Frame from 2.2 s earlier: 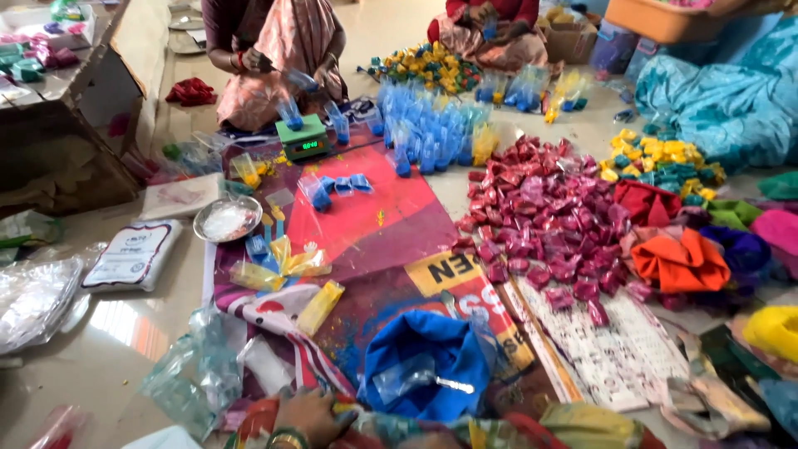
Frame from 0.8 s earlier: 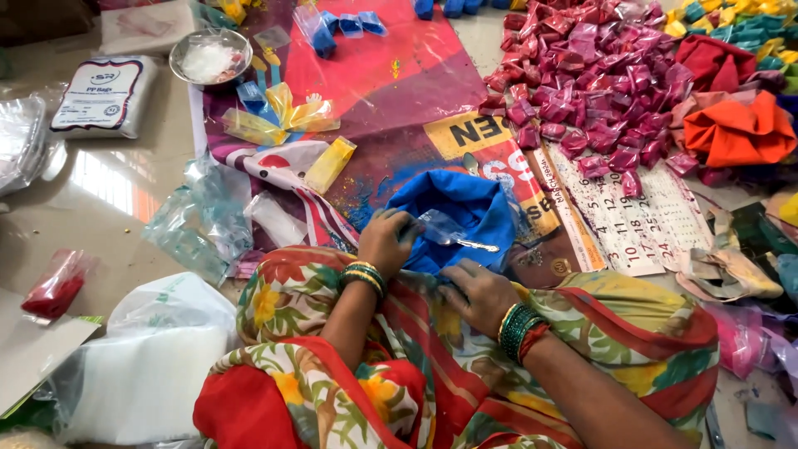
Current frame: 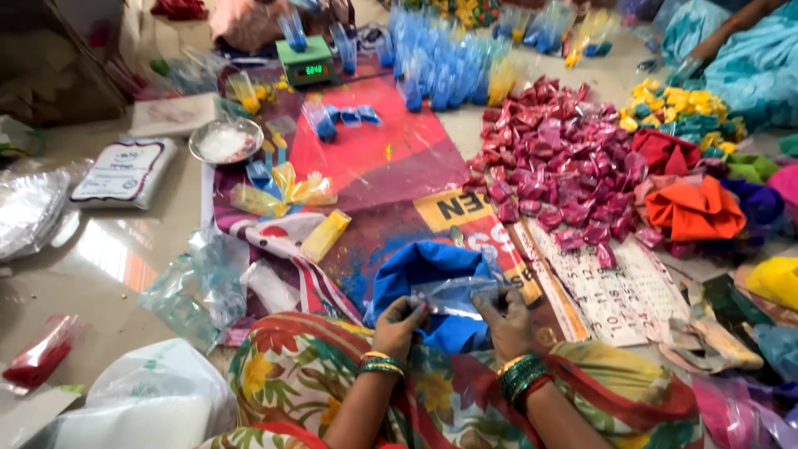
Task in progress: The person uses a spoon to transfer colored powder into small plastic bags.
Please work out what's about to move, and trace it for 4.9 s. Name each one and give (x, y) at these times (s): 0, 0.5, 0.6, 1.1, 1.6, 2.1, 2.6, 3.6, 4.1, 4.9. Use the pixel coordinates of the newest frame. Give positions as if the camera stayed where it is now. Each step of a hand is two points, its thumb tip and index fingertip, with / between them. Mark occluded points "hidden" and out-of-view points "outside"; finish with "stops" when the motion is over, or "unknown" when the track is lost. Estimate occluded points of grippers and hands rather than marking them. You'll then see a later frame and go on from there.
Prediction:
small metal spoon: (456, 312) (456, 312) (456, 312) (456, 312) (458, 308) (465, 300) (459, 295) (460, 282) (419, 294) (454, 289)
small clear plastic bag: (454, 297) (433, 322) (427, 328) (425, 319) (391, 308) (391, 300) (391, 299) (386, 292) (392, 291) (387, 286)
left hand: (424, 306)/(424, 311) (404, 300)/(403, 295) (395, 300)/(384, 294) (396, 297)/(385, 289) (347, 286)/(362, 290) (339, 283)/(358, 294) (350, 277)/(374, 280) (332, 288)/(349, 286) (338, 283)/(353, 282) (333, 291)/(358, 285)
right hand: (477, 298)/(486, 295) (450, 349)/(443, 334) (439, 364)/(426, 341) (438, 364)/(418, 332) (473, 316)/(491, 306) (471, 292)/(479, 297) (477, 281)/(485, 286) (497, 274)/(501, 278) (437, 296)/(441, 292) (469, 282)/(478, 287)

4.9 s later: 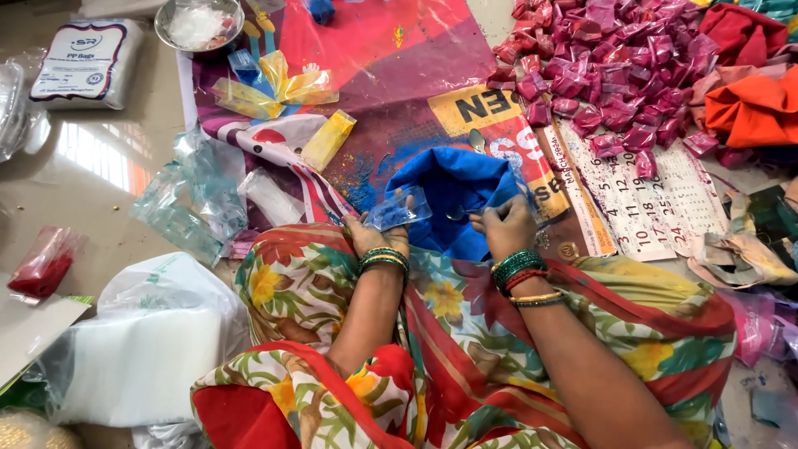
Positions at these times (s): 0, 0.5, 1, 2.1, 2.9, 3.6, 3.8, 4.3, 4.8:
small metal spoon: (471, 213) (471, 207) (473, 201) (489, 200) (480, 193) (469, 206) (469, 202) (505, 192) (453, 213)
small clear plastic bag: (398, 210) (396, 208) (395, 205) (459, 200) (396, 172) (404, 181) (407, 191) (410, 200) (421, 209)
left hand: (341, 215)/(367, 209) (345, 213)/(368, 208) (344, 213)/(366, 208) (434, 218)/(432, 188) (400, 199)/(377, 182) (391, 203)/(373, 180) (388, 197)/(374, 185) (394, 195)/(380, 190) (405, 201)/(396, 196)
right hand: (488, 206)/(497, 211) (487, 204)/(494, 207) (505, 200)/(515, 205) (515, 205)/(518, 204) (490, 197)/(497, 199) (482, 205)/(491, 205) (489, 203)/(501, 203) (542, 191)/(550, 192) (473, 216)/(475, 214)

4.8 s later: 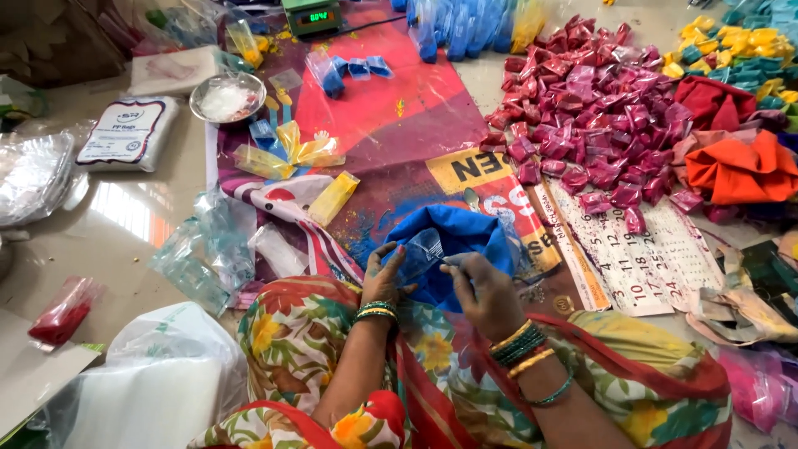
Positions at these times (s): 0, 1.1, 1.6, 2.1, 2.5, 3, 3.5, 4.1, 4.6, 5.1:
small metal spoon: (443, 261) (458, 257) (469, 244) (457, 241) (469, 236) (467, 253) (463, 260) (475, 239) (436, 255) (454, 249)
small clear plastic bag: (416, 256) (399, 243) (401, 241) (407, 244) (393, 244) (393, 244) (386, 240) (398, 246) (416, 249) (423, 255)
left hand: (401, 249)/(393, 244) (376, 237)/(376, 240) (374, 238)/(374, 241) (381, 238)/(380, 238) (369, 239)/(378, 238) (368, 240)/(393, 243) (364, 239)/(383, 240) (375, 241)/(382, 237) (379, 245)/(377, 233) (394, 255)/(403, 250)
right hand: (461, 264)/(463, 261) (473, 256)/(481, 256) (502, 245)/(510, 247) (488, 241)/(497, 245) (478, 249)/(488, 256) (483, 249)/(490, 254) (471, 254)/(479, 256) (512, 238)/(520, 243) (447, 253)/(450, 253) (477, 251)/(479, 248)

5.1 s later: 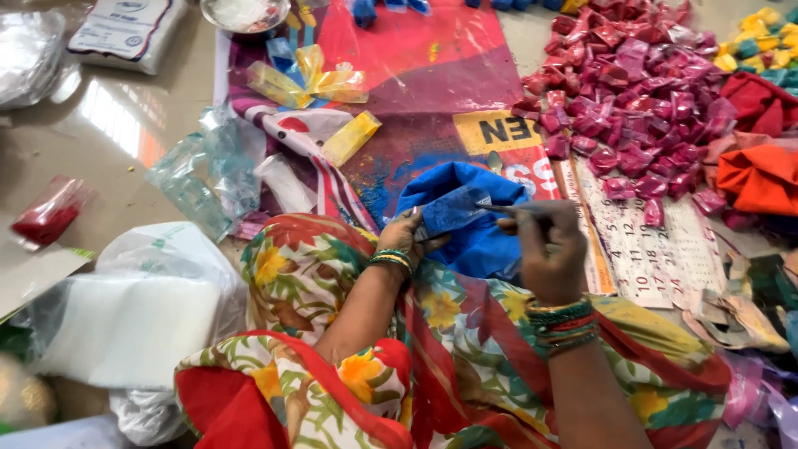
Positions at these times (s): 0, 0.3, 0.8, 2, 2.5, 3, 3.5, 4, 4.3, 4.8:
small metal spoon: (501, 208) (538, 211) hidden hidden (484, 237) (501, 240) (488, 236) (516, 214) (532, 206) (483, 208)
small clear plastic bag: (449, 212) (436, 195) (476, 225) (473, 231) (426, 204) (429, 206) (428, 205) (437, 209) (445, 213) (442, 207)
left hand: (420, 207)/(429, 204) (409, 204)/(420, 199) (439, 214)/(454, 211) (429, 201)/(468, 221) (382, 188)/(428, 199) (387, 189)/(421, 204) (391, 186)/(424, 197) (397, 187)/(425, 201) (402, 190)/(426, 200) (399, 190)/(434, 202)
right hand: (526, 214)/(529, 212) (576, 209)/(589, 215) (482, 240)/(491, 229) (489, 235)/(497, 234) (502, 238)/(519, 230) (512, 227)/(519, 231) (503, 222)/(516, 228) (557, 208)/(566, 217) (583, 203)/(592, 212) (498, 218)/(506, 221)

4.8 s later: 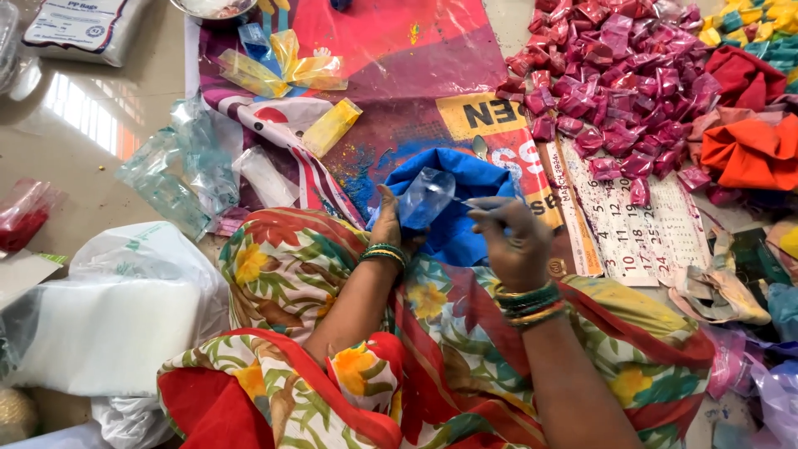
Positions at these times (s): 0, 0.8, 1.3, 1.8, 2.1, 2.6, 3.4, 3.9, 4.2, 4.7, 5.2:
small metal spoon: (463, 201) (473, 227) (479, 240) stops
small clear plastic bag: (424, 200) (436, 209) (415, 69) (331, 21) stops
small clear plastic bag: hidden hidden hidden hidden hidden hidden hidden hidden (281, 172) (329, 153) (472, 228)
left hand: (378, 185)/(415, 195) (424, 194)/(421, 189) (390, 193)/(374, 191) (401, 179)/(389, 172) (395, 186)/(385, 190) (276, 190)/(269, 181) (294, 207)/(278, 186) (305, 208)/(283, 180) (288, 189)/(288, 179) (317, 154)/(320, 154) (436, 223)/(434, 227)
right hand: (477, 211)/(484, 214) (439, 207)/(444, 209) (413, 38)/(418, 46) (436, 164)/(439, 158) (523, 234)/(518, 234) (524, 225)/(520, 225) (520, 231)/(521, 229) (517, 232)/(518, 229) (516, 229)/(517, 226) (503, 221)/(496, 213) (519, 210)/(490, 207)

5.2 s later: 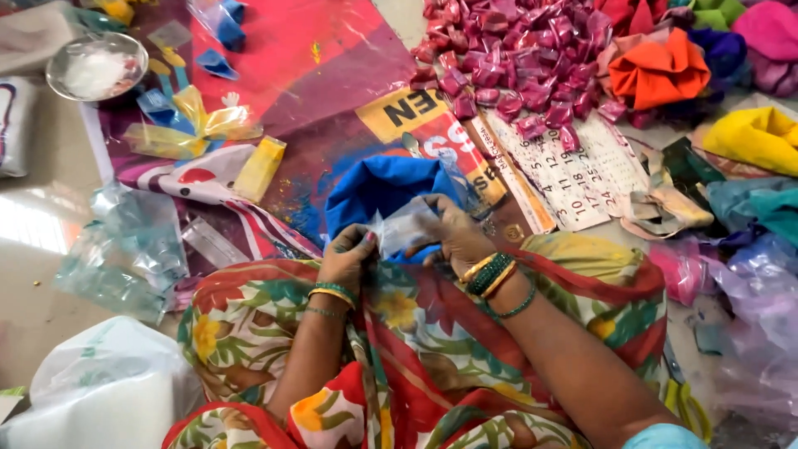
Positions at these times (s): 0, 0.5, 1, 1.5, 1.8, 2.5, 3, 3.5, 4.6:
small clear plastic bag: (405, 229) (402, 224) (401, 232) (400, 225) (407, 248) (408, 243) (394, 248) (397, 267) (393, 247)
small clear plastic bag: hidden hidden hidden hidden hidden (508, 222) (484, 230) stops
left hand: (374, 234)/(374, 238) (364, 229)/(369, 231) (366, 223)/(370, 228) (372, 225)/(369, 235) (387, 240)/(384, 244) (379, 235)/(372, 242) (390, 244)/(381, 251) (400, 262)/(385, 261) (394, 262)/(389, 224)
right hand: (435, 202)/(414, 204) (428, 217)/(430, 215) (431, 214)/(428, 215) (478, 177)/(472, 187) (408, 267)/(394, 208) (490, 203)/(485, 169) (406, 257)/(396, 250) (415, 280)/(411, 259) (414, 270)/(401, 235)

